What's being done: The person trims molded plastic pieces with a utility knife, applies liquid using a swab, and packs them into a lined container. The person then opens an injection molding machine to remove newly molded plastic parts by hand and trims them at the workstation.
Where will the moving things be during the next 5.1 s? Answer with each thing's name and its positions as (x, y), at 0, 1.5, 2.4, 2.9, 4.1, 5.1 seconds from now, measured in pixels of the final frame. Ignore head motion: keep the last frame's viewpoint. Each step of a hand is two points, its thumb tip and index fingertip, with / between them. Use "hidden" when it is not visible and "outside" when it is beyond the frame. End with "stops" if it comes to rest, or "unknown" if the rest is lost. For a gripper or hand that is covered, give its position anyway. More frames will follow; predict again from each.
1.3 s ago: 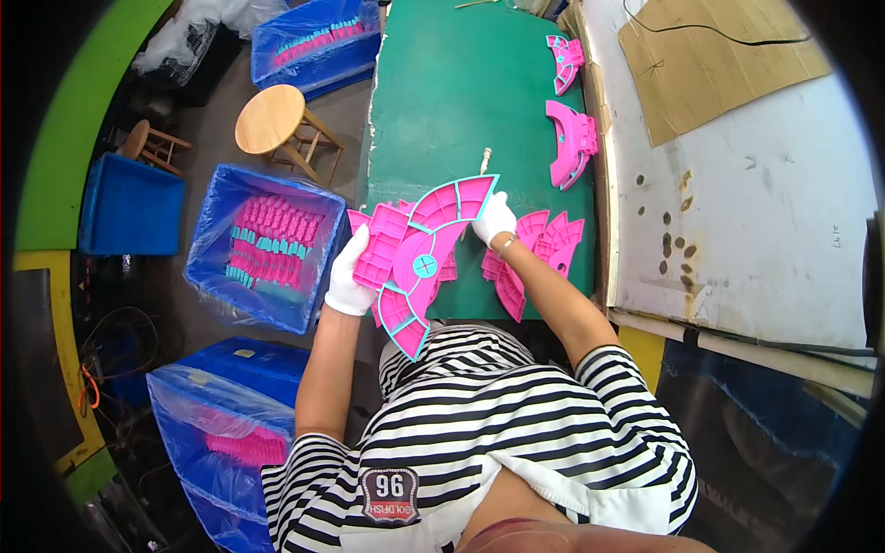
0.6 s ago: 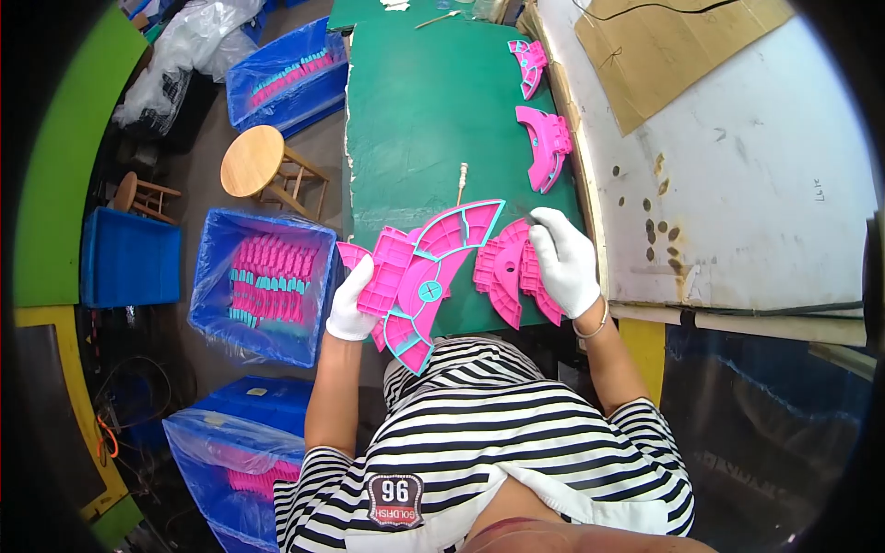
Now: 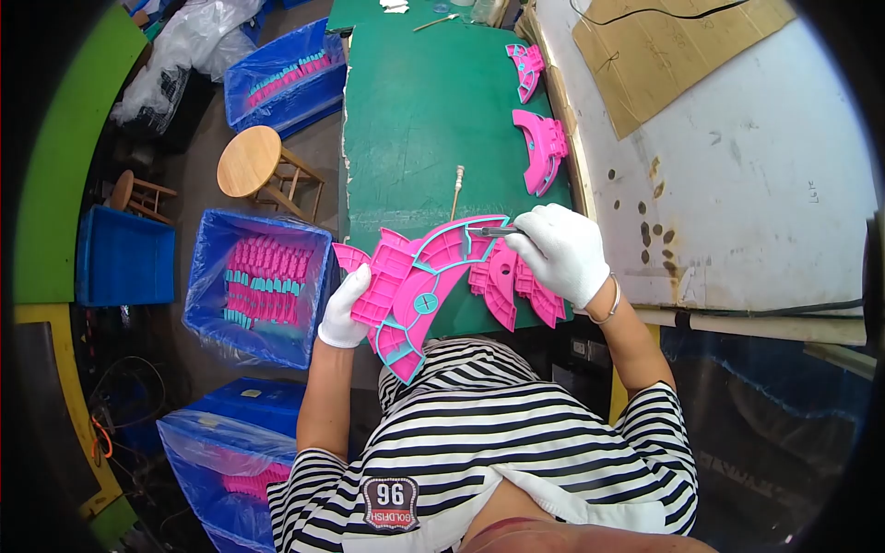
pink and teal curved plastic part: hidden (421, 301) (429, 299) (385, 241) (372, 225) (366, 221)
slim utility knife: (492, 231) (491, 196) (495, 196) (487, 227) (440, 309) (474, 270)
right hand: (516, 239)/(524, 232) (484, 249)/(491, 229) (488, 248)/(493, 229) (498, 241)/(489, 259) (454, 316)/(465, 311) (453, 297)/(474, 279)

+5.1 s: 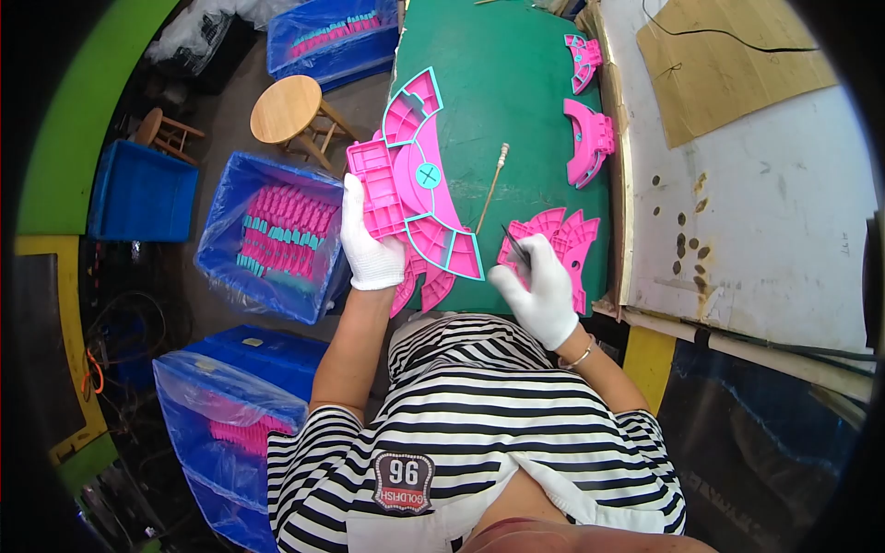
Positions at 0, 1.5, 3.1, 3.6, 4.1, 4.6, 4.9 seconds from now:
pink and teal curved plastic part: (415, 178) (530, 66) hidden hidden hidden hidden hidden
slim utility knife: (517, 247) (506, 173) stops
left hand: (342, 182)/(369, 156) (532, 39)/(528, 43) (426, 230)/(428, 221) (465, 328)/(466, 321) (361, 467)/(360, 460) (321, 510)/(320, 506) (291, 458)/(292, 453)
right hand: (492, 271)/(515, 257) (529, 179)/(533, 170) (628, 390)/(602, 375) outside outside outside (269, 472)/(264, 465)

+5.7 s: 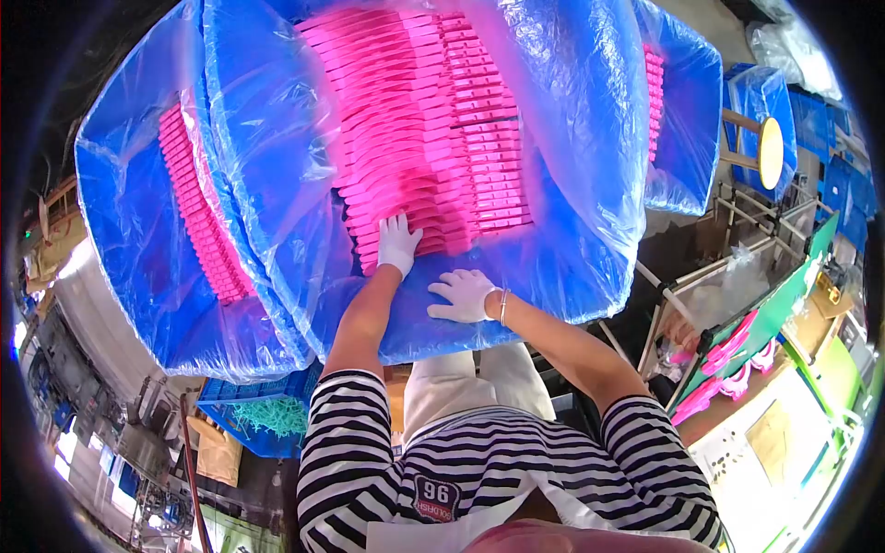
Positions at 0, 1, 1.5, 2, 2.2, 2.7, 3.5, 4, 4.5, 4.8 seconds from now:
stack of pink plastic parts: (412, 238) (469, 240) (636, 455) (703, 485) (705, 466) (734, 427) (736, 358) (731, 419) (731, 419) hidden
yellow sliding machine door with window: (616, 545) (616, 545) (616, 545) (616, 545) (616, 545) (616, 545) (616, 545) (616, 545) outside outside
left hand: (411, 242)/(417, 228) (439, 276)/(448, 230) (616, 462)/(629, 460) (709, 473)/(719, 482) (713, 454)/(732, 432) (730, 418)/(756, 391) (738, 347)/(741, 322) (745, 365)/(750, 343) (665, 496)/(667, 494) outside
right hand: (432, 312)/(434, 287) (555, 240)/(531, 251) (669, 387)/(652, 381) (695, 468)/(707, 448) (697, 463)/(708, 446) (724, 432)/(731, 411) (731, 367)/(721, 368) (664, 504)/(663, 507) outside outside

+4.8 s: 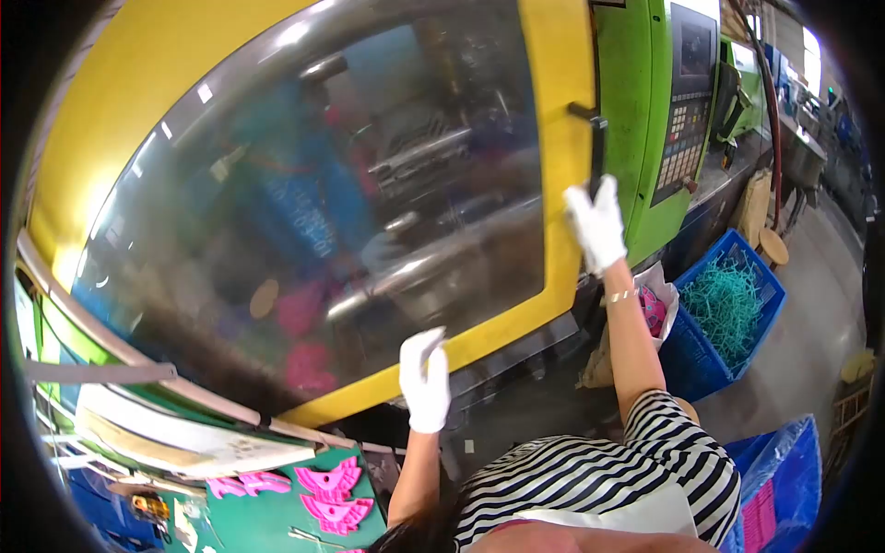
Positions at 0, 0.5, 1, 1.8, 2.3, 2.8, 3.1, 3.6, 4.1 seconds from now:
yellow sliding machine door with window: (332, 207) (194, 264) (297, 334) stops
pink and teal curved plastic part: hidden (333, 117) (333, 117) (337, 115) (412, 92) (517, 250) (519, 328) (470, 433) (493, 421)
pink and teal curved plastic part: hidden (367, 154) (360, 170) (379, 174) (446, 197) (653, 290) (769, 253) (789, 243) (669, 354)
teal plastic runner: hidden (350, 143) (350, 143) (328, 147) (451, 133) (628, 342) hidden hidden hidden
left hand: (438, 355)/(435, 336) (379, 291)/(348, 288) (417, 200)/(399, 189) (353, 108)/(349, 112) (422, 96)/(412, 96) (507, 279)/(503, 269) (514, 351)/(509, 342) (477, 449)/(468, 447) (500, 441)/(495, 440)
right hand: (575, 195)/(590, 184) (399, 150)/(406, 163) (347, 131)/(348, 156) (363, 146)/(356, 152) (416, 159)/(412, 163) (646, 306)/(650, 313) (739, 274)/(763, 273) (771, 248)/(779, 251) (653, 365)/(659, 344)

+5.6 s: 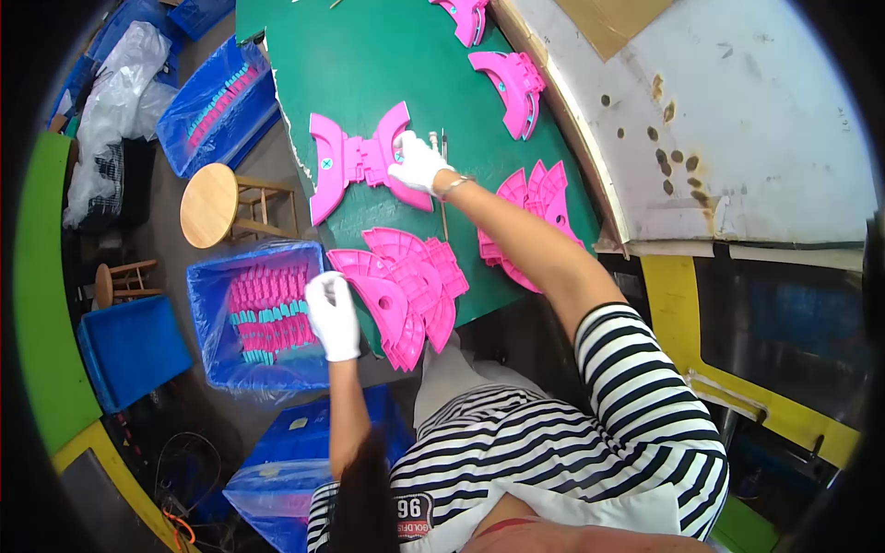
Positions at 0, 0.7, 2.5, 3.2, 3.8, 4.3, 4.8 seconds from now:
pink curved plastic part: (376, 300) (380, 299) (783, 414) (782, 413) (786, 419) stops
pink curved plastic part: (555, 205) (552, 206) (664, 513) (682, 499) (766, 480) (803, 422) (811, 420)
left hand: (341, 280)/(338, 276) (372, 304)/(363, 298) (795, 406)/(792, 412) (789, 407)/(788, 402) (785, 433)/(786, 426) (806, 414)/(803, 413) (814, 408)/(809, 409)
right hand: (395, 167)/(402, 146) (554, 222)/(566, 217) (663, 519)/(662, 512) (678, 506)/(675, 503) (758, 484)/(754, 484) (776, 466)/(776, 467) (726, 488)/(725, 489)

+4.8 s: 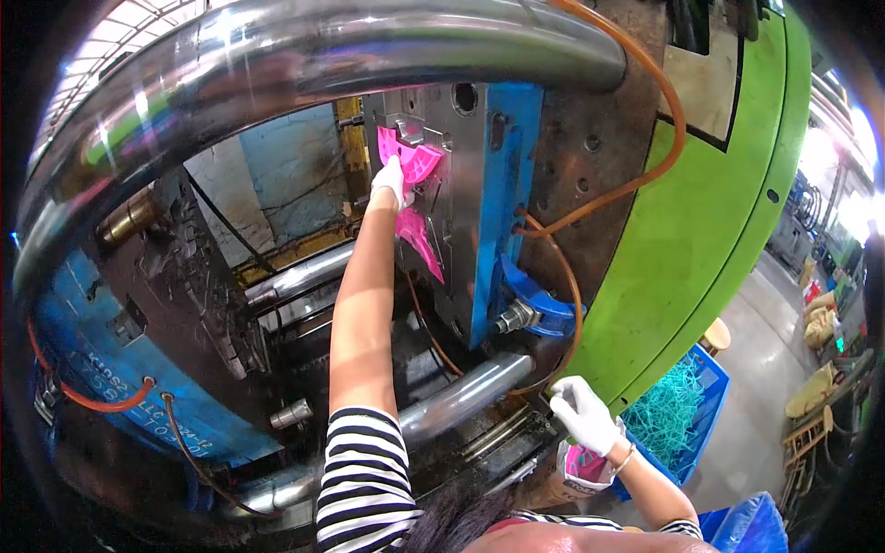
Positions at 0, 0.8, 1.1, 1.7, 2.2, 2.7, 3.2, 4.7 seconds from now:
yellow sliding machine door with window: hidden hidden hidden outside (330, 528) (352, 504) (318, 544) (318, 544)
left hand: (391, 157)/(400, 165) (419, 259)/(421, 255) unknown
right hand: (552, 404)/(559, 390) (548, 453)/(545, 442) (544, 483)/(538, 480) (544, 515)/(538, 517) (565, 525)/(560, 528) (565, 520)/(562, 524) outside unknown

